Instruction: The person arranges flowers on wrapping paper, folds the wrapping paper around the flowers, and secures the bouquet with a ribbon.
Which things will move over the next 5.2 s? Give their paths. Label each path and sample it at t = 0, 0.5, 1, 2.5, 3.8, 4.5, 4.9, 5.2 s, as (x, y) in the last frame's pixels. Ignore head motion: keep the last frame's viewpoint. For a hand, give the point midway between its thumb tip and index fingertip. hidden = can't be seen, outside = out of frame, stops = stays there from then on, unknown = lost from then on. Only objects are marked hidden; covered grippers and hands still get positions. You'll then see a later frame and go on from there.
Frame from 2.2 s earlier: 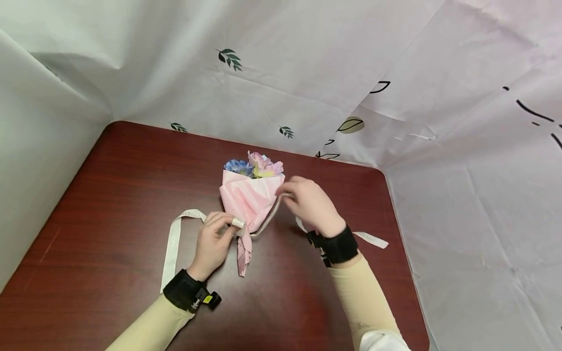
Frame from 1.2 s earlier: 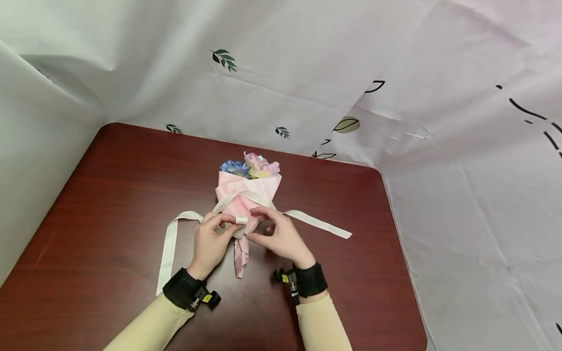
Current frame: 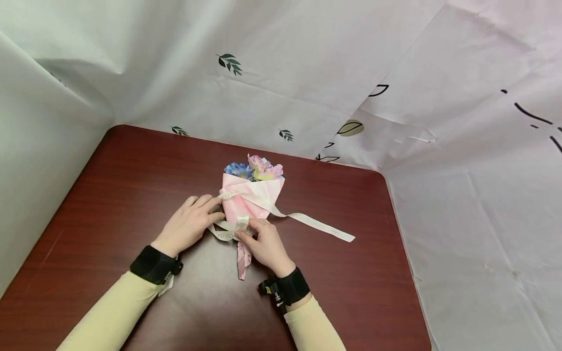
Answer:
left hand: (217, 218) (217, 221) (213, 220) (199, 247) (235, 225) (240, 219) stops
right hand: (238, 234) (240, 236) (240, 231) (243, 227) (240, 224) (240, 222) (228, 269) (232, 273)

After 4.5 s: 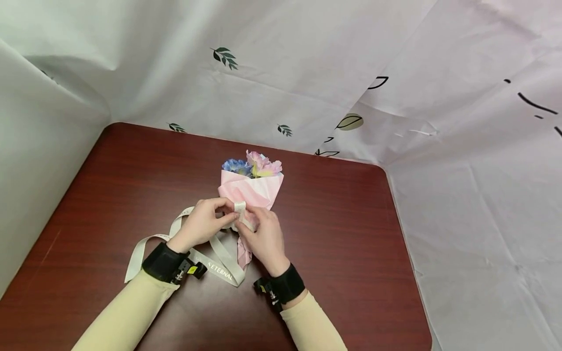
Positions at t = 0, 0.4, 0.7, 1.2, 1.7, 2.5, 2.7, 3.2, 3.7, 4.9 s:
right hand: (239, 220) (227, 267) (231, 271) (218, 282) (255, 307) (328, 231) (278, 238) (255, 237) (249, 225) (253, 230)

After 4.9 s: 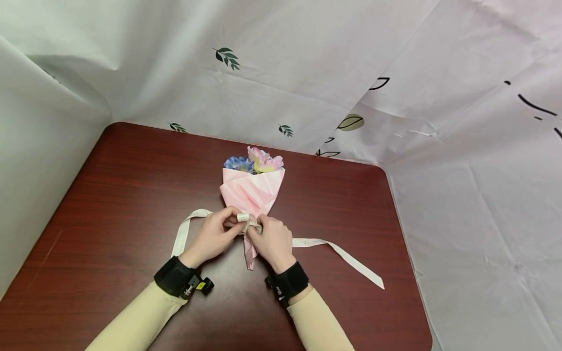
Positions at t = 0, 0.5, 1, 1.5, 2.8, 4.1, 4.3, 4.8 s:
left hand: (246, 224) (247, 225) (249, 227) (250, 228) (246, 216) (235, 204) (233, 204) (230, 205)
right hand: (255, 230) (260, 224) (259, 226) (249, 225) (259, 223) (276, 220) (276, 222) (282, 218)

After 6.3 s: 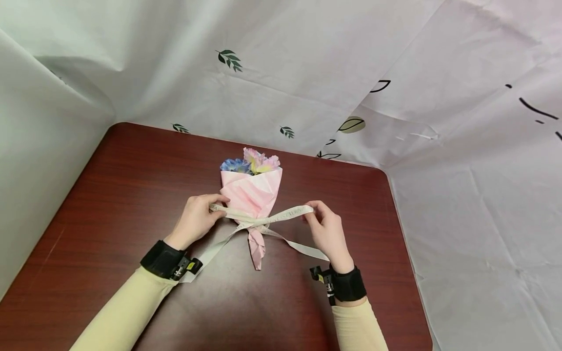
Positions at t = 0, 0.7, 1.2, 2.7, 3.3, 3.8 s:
left hand: (227, 208) (219, 217) (211, 219) (215, 208) (214, 214) (213, 215)
right hand: (306, 211) (315, 207) (315, 215) (293, 201) (302, 206) (309, 207)

